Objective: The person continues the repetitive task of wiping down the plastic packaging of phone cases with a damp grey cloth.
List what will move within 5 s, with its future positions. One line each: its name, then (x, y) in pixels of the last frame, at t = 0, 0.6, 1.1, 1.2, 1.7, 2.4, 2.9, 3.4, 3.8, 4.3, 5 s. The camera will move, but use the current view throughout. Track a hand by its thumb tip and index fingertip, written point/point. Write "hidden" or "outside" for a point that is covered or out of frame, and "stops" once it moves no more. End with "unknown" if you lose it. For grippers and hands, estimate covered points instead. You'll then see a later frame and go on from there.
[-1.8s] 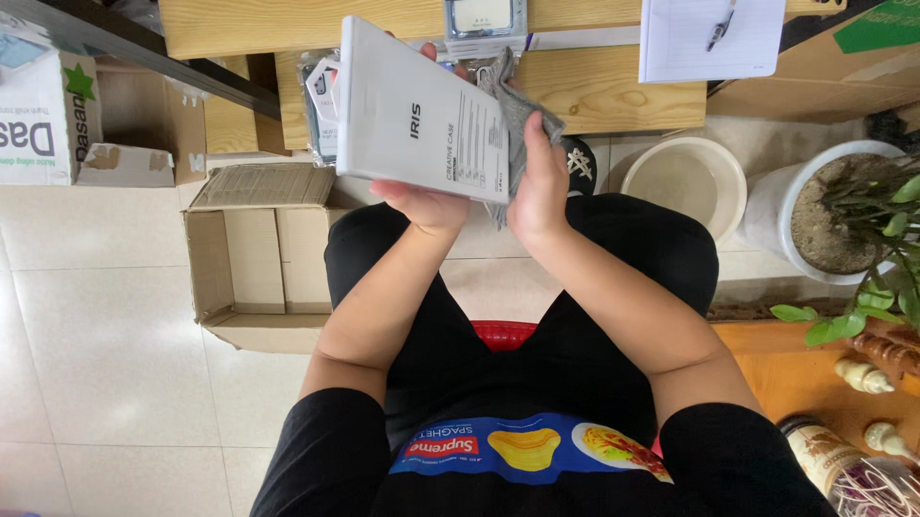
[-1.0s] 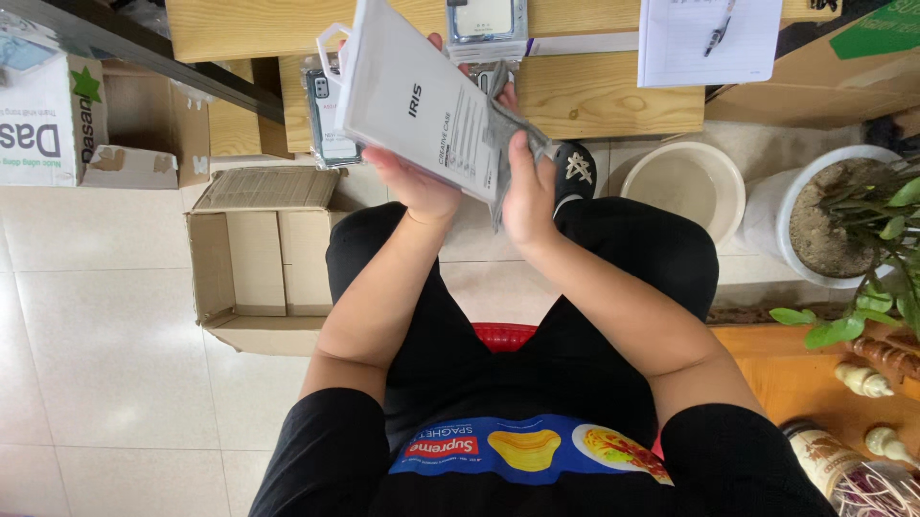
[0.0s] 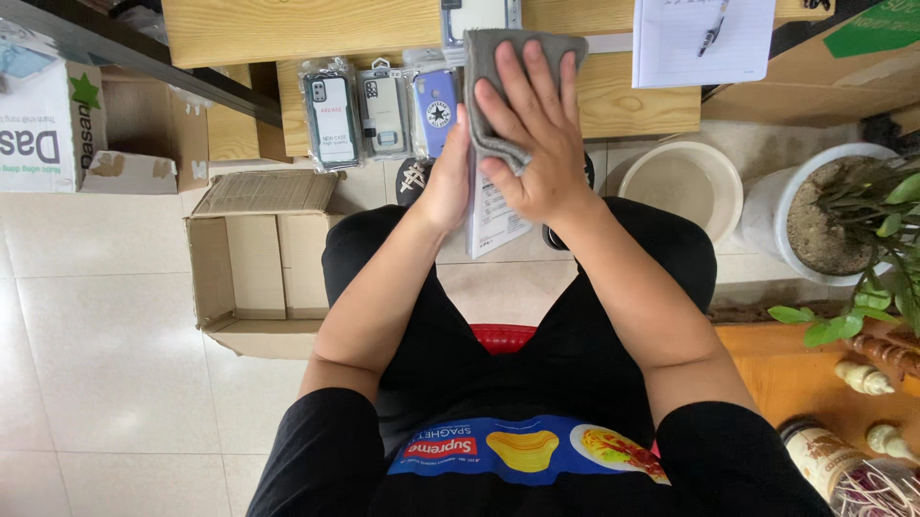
phone case in clear IRIS box: (496, 161) (488, 158) (488, 136) (490, 163) (480, 158) (367, 77) (502, 107) (485, 94) (506, 108) (380, 74) (472, 107)
grey cloth: (517, 89) (525, 71) (562, 93) (531, 84) (495, 110) (467, 188) (546, 154) (539, 154) (532, 131) (500, 134) (478, 113)
left hand: (465, 112)/(514, 84) (450, 119)/(516, 100) (474, 126)/(496, 57) (489, 130)/(523, 81) (438, 110)/(490, 84) (287, 47)/(370, 14) (525, 183)/(484, 50) (522, 167)/(461, 42) (532, 195)/(485, 60) (327, 105)/(337, 29) (410, 74)/(429, 11)
right hand: (489, 171)/(480, 92) (516, 129)/(518, 66) (582, 129)/(564, 53) (529, 174)/(517, 90) (468, 187)/(449, 122) (480, 194)/(442, 178) (570, 139)/(525, 77) (567, 121)/(511, 63) (530, 113)/(498, 55) (530, 103)/(494, 101) (448, 195)/(424, 126)

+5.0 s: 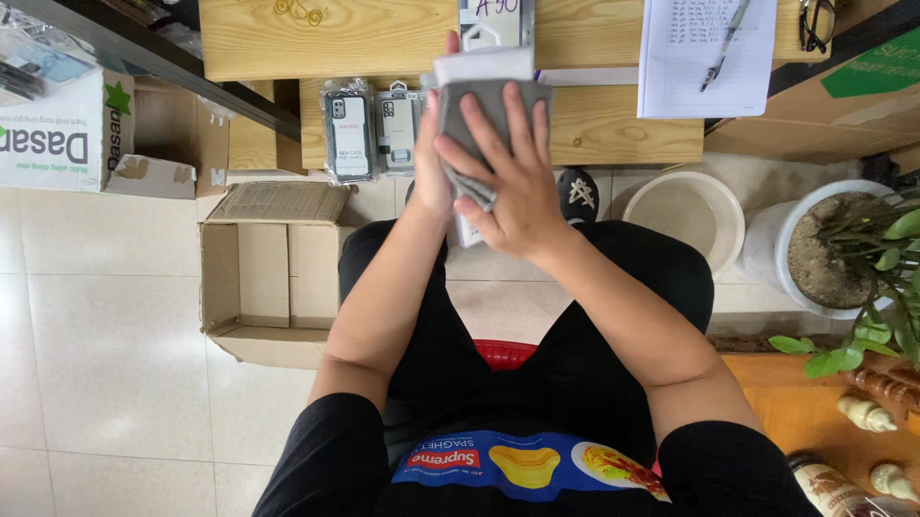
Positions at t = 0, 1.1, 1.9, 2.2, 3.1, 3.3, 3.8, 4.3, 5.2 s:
phone case in clear IRIS box: (486, 129) (408, 88) (398, 88) (464, 66) (420, 92) (439, 87) (511, 120) (541, 164) (455, 111)
grey cloth: (492, 135) (498, 207) (497, 187) (520, 179) (569, 135) (553, 125) (517, 132) (624, 78) (618, 94)
left hand: (430, 97)/(450, 41) (344, 95)/(323, 44) (352, 78)/(334, 31) (461, 81)/(389, 20) (365, 119)/(468, 53) (362, 75)/(465, 31) (469, 97)/(527, 106) (514, 149)/(561, 116) (375, 93)/(499, 54)
right hand: (460, 210)/(440, 145) (537, 190)/(514, 170) (548, 167)/(535, 159) (529, 145)/(522, 137) (627, 117)/(589, 107) (549, 217)/(533, 143) (471, 208)/(462, 141) (699, 55)/(652, 28) (706, 65)/(651, 48)

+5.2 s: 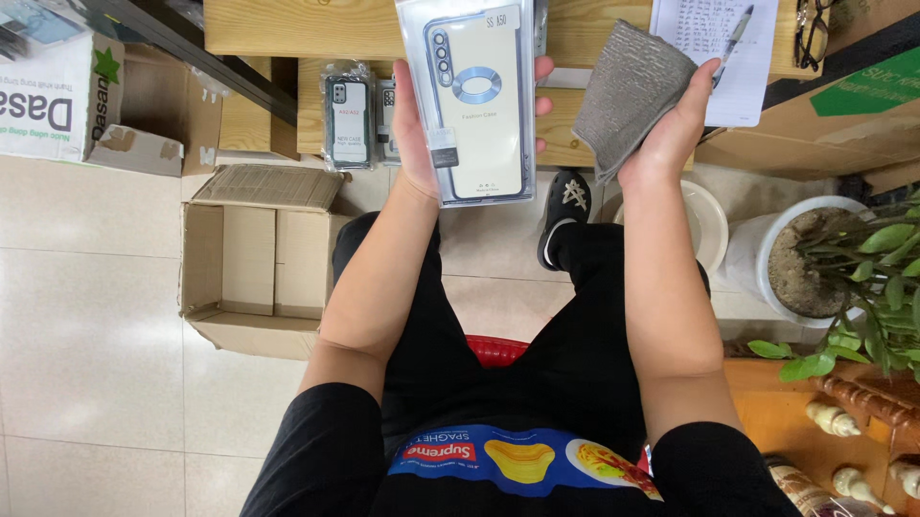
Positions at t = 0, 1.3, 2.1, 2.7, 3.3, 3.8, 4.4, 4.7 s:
phone case in clear IRIS box: (474, 98) (508, 94) (476, 127) (443, 90) (517, 41) (515, 0) outside (507, 4)
grey cloth: (630, 95) (620, 90) (615, 96) (592, 176) (548, 157) (543, 109) (538, 114) (587, 102)
left hand: (397, 72)/(521, 44) (477, 105)/(511, 47) (409, 90)/(518, 71) (394, 58)/(468, 33) (504, 99)/(460, 46) (505, 71)/(489, 26) (502, 74)/(479, 23) (498, 80)/(471, 17)
right hand: (718, 71)/(664, 52) (706, 66)/(651, 55) (699, 74)/(646, 64) (607, 114)/(564, 166) (574, 98)/(535, 120) (591, 43)/(543, 49) (583, 47)/(537, 51) (658, 54)/(619, 63)

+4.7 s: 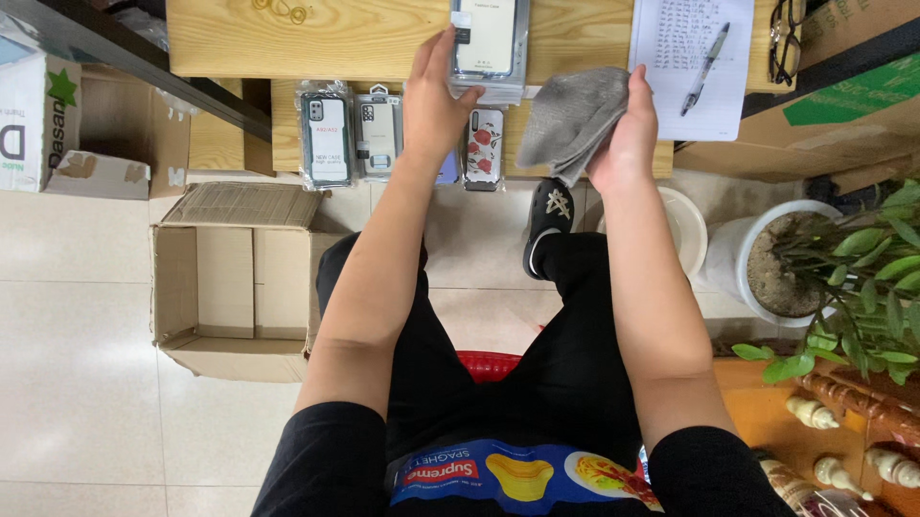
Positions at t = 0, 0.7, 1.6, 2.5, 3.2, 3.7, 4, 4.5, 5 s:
phone case in clear IRIS box: (489, 23) (524, 15) stops
grey cloth: (572, 121) (543, 135) (619, 104) (602, 103) (529, 98) (465, 160) (529, 150) (543, 157) (548, 146)
floral phone case in plastic sleeve: (483, 146) hidden (480, 157) (522, 82) (509, 143) (436, 69) (450, 75) (474, 63) (469, 66)
left hand: (480, 95)/(450, 33) (512, 108)/(505, 96) (475, 175)/(466, 194) (525, 146)/(524, 88) (499, 171)/(526, 101) (411, 90)/(411, 42) (424, 92)/(431, 59) (498, 133)/(489, 108) (499, 129)/(485, 120)
right hand: (642, 74)/(603, 80) (586, 119)/(556, 98) (677, 81)/(648, 71) (653, 82)/(633, 83) (495, 156)/(496, 104) (471, 214)/(454, 180) (566, 125)/(559, 135) (552, 125)/(552, 114) (508, 143)/(530, 130)

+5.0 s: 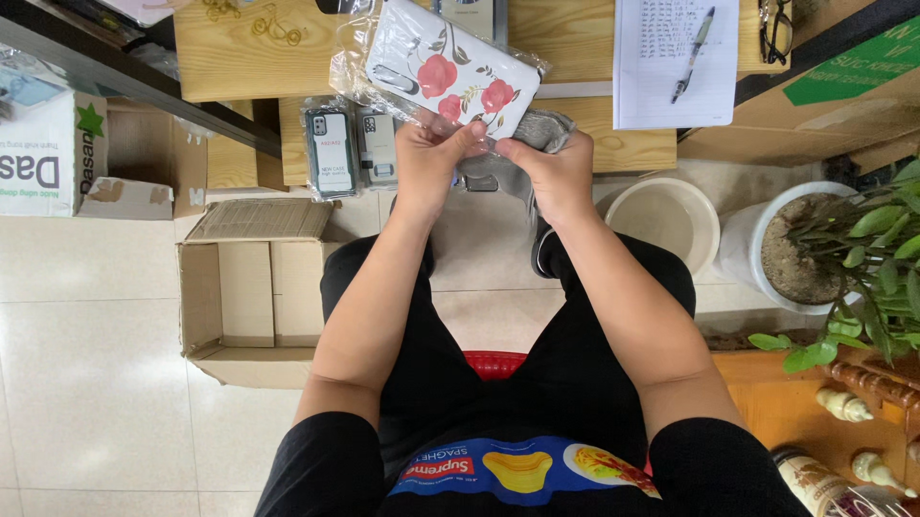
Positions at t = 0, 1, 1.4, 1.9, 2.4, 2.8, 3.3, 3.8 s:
grey cloth: (529, 146) (579, 100) (514, 113) (495, 133) (559, 97) (519, 130) (516, 104) (571, 104)
floral phone case in plastic sleeve: (451, 75) (477, 95) (448, 79) (431, 70) (511, 137) (473, 101) (504, 144) (504, 133)
left hand: (482, 133)/(470, 125) (482, 150)/(478, 108) (457, 129)/(441, 78) (449, 127)/(425, 63) (504, 193)/(516, 122) (466, 138)/(465, 88) (490, 156)/(523, 133) (489, 167)/(496, 99)
right hand: (490, 146)/(510, 132) (634, 95)/(625, 94) (510, 155)/(513, 106) (497, 179)/(487, 130) (556, 109)/(555, 66) (503, 204)/(483, 135) (497, 152)/(497, 95) (608, 100)/(596, 70)

